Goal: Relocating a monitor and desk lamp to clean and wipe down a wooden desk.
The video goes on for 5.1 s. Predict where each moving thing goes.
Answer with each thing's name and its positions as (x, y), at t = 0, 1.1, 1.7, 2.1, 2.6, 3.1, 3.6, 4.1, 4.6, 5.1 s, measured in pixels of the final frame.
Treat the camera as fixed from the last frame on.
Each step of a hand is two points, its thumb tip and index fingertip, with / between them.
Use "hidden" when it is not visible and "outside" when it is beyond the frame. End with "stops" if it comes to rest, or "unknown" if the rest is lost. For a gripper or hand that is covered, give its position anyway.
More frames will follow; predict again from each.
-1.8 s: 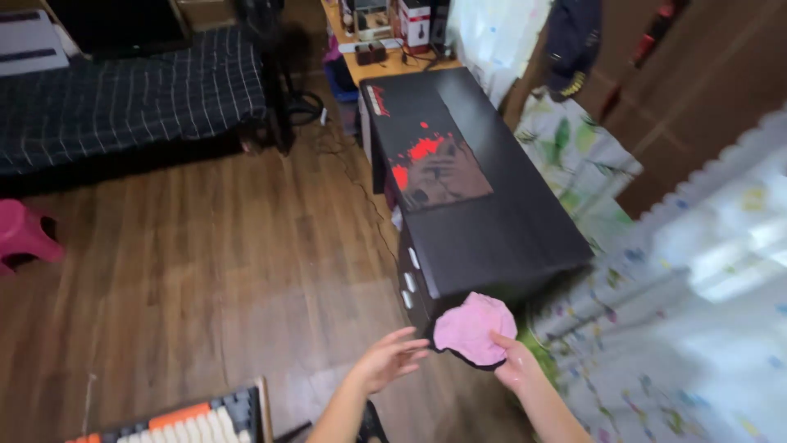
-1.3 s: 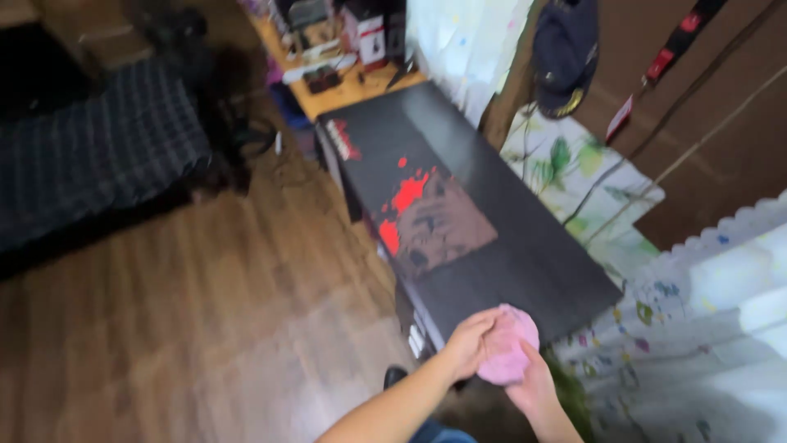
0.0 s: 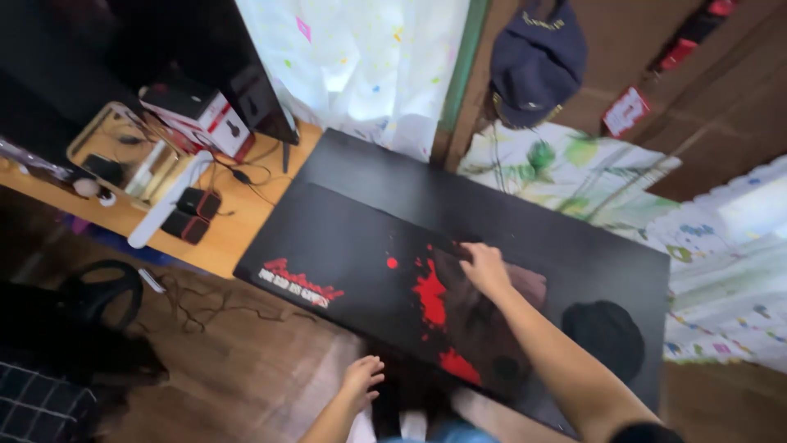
black desk mat with red wolf graphic: (400, 285) (414, 279) (442, 268) (536, 297) outside outside outside outside outside hidden
left hand: (377, 358)/(377, 356) (399, 339)/(391, 342) (336, 265)/(322, 257) (401, 231)/(396, 183) (613, 327)/(641, 298) outside outside outside outside outside
right hand: (462, 263)/(464, 243) (436, 253)/(442, 243) (494, 216)/(493, 216) (585, 275)/(621, 235) outside outside unknown

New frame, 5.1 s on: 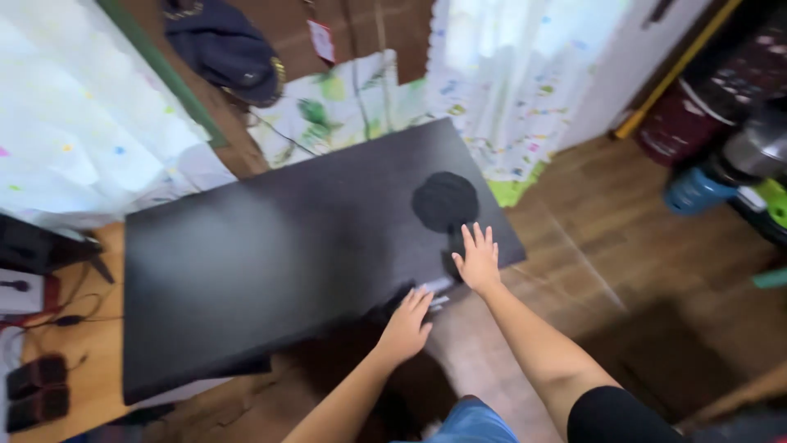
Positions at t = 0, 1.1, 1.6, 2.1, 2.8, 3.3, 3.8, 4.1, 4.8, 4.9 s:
round pink and black cleaning cloth: (445, 202) (408, 225) (486, 228) (394, 260) (434, 165) (442, 233) (449, 141) (396, 198) (425, 141) (407, 143)
left hand: (430, 328)/(431, 294) (375, 257)/(354, 233) (354, 271)/(334, 248) (350, 278)/(331, 255) (356, 215)/(341, 194) (346, 208)/(330, 188) (341, 205)/(324, 186) (340, 205)/(323, 187) (330, 226)/(310, 204) (330, 229)/(311, 207)
right hand: (455, 255)/(465, 225) (390, 237)/(395, 204) (459, 237)/(462, 208) (377, 274)/(377, 242) (411, 173)/(416, 148) (432, 255)/(416, 229) (425, 145)/(432, 122) (385, 216)/(379, 186) (402, 152)/(408, 126) (385, 155)/(391, 129)

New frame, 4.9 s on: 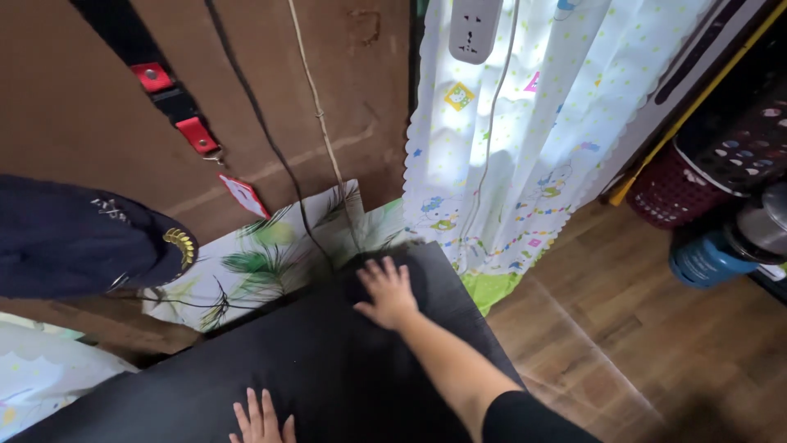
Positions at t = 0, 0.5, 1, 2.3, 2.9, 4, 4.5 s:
round pink and black cleaning cloth: (382, 285) outside (460, 404) outside outside outside outside
left hand: (292, 414)/(264, 389) (284, 414)/(257, 389) outside outside outside outside outside
right hand: (356, 310)/(361, 272) outside (419, 418)/(428, 379) outside outside outside outside

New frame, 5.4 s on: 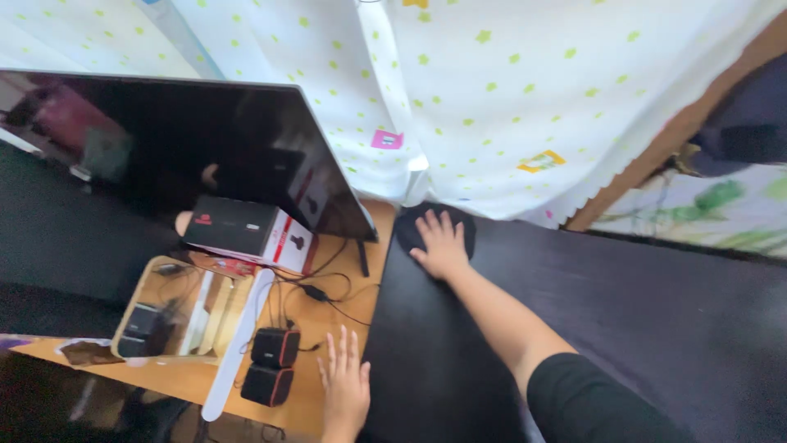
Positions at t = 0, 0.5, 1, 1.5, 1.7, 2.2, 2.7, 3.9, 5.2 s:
round pink and black cleaning cloth: (435, 236) (433, 365) (475, 244) (461, 404) (468, 365) (506, 235) outside outside (609, 432)
left hand: (365, 363)/(350, 332) (376, 348)/(362, 316) (367, 369)/(353, 338) (377, 379)/(363, 349) (383, 383)/(369, 352) (383, 382)/(362, 356) (410, 399)/(391, 369) (512, 361)/(493, 329) outside/(619, 398)
right hand: (412, 257)/(418, 221) (427, 402)/(409, 382) (449, 271)/(457, 236) outside/(433, 410) (464, 396)/(449, 363) (481, 244)/(485, 218) outside outside outside/(638, 429)

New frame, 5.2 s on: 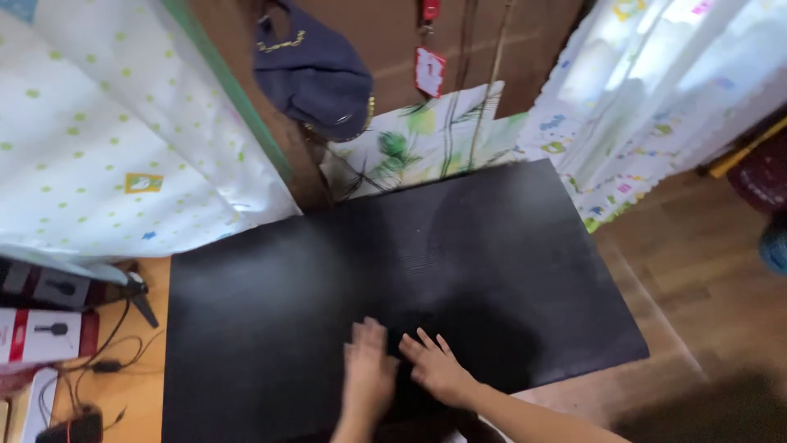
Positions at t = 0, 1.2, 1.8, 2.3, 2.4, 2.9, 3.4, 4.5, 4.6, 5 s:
round pink and black cleaning cloth: (379, 354) (449, 354) (440, 216) (561, 311) (576, 331) (531, 183) (618, 362) (521, 211) (557, 214) (490, 208)
left hand: (394, 359)/(379, 325) (475, 360)/(463, 326) (467, 213)/(452, 192) (585, 323)/(577, 288) (612, 354)/(607, 319) (558, 184)/(545, 160) (646, 398)/(648, 382) (548, 220)/(536, 196) (588, 227)/(581, 201) (512, 213)/(508, 188)
right hand: (414, 369)/(404, 341) (531, 347)/(528, 319) (556, 333)/(549, 304) (640, 335)/(636, 305) (642, 344)/(638, 314) (670, 347)/(667, 316) outside/(686, 430) (681, 335)/(679, 315) (668, 324)/(666, 299) (544, 225)/(547, 194)

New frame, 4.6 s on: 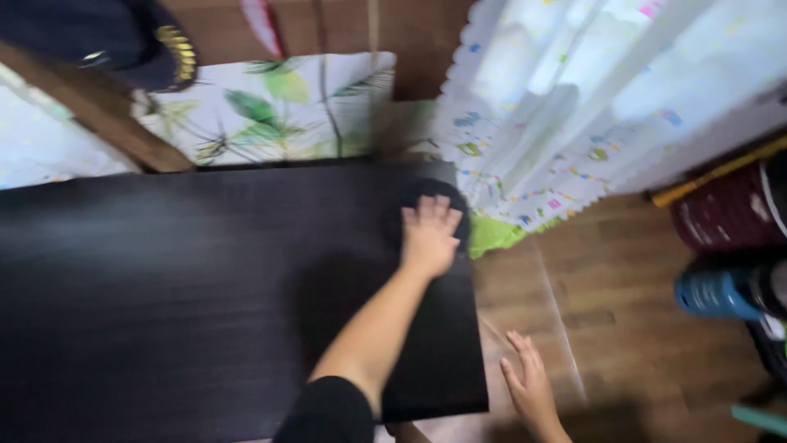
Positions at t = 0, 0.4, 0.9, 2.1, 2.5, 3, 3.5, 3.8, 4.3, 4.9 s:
round pink and black cleaning cloth: (429, 221) (355, 201) (61, 195) (398, 267) (330, 260) (0, 297) outside (159, 310) (432, 318) (135, 335)
left hand: (457, 243)/(456, 212) (378, 211)/(379, 181) (96, 193)/(79, 166) (419, 289)/(423, 258) (351, 281)/(356, 253) (33, 302)/(20, 275) (20, 323)/outside (194, 312)/(183, 286) (442, 347)/(456, 321) (160, 360)/(167, 334)
right hand: (504, 362)/(511, 335) (398, 233)/(409, 198) (255, 230)/(265, 198) (410, 336)/(431, 306) (362, 321)/(382, 287) (196, 354)/(212, 316) (214, 370)/(231, 333) (298, 364)/(316, 326) (449, 373)/(473, 344) (333, 365)/(357, 336)

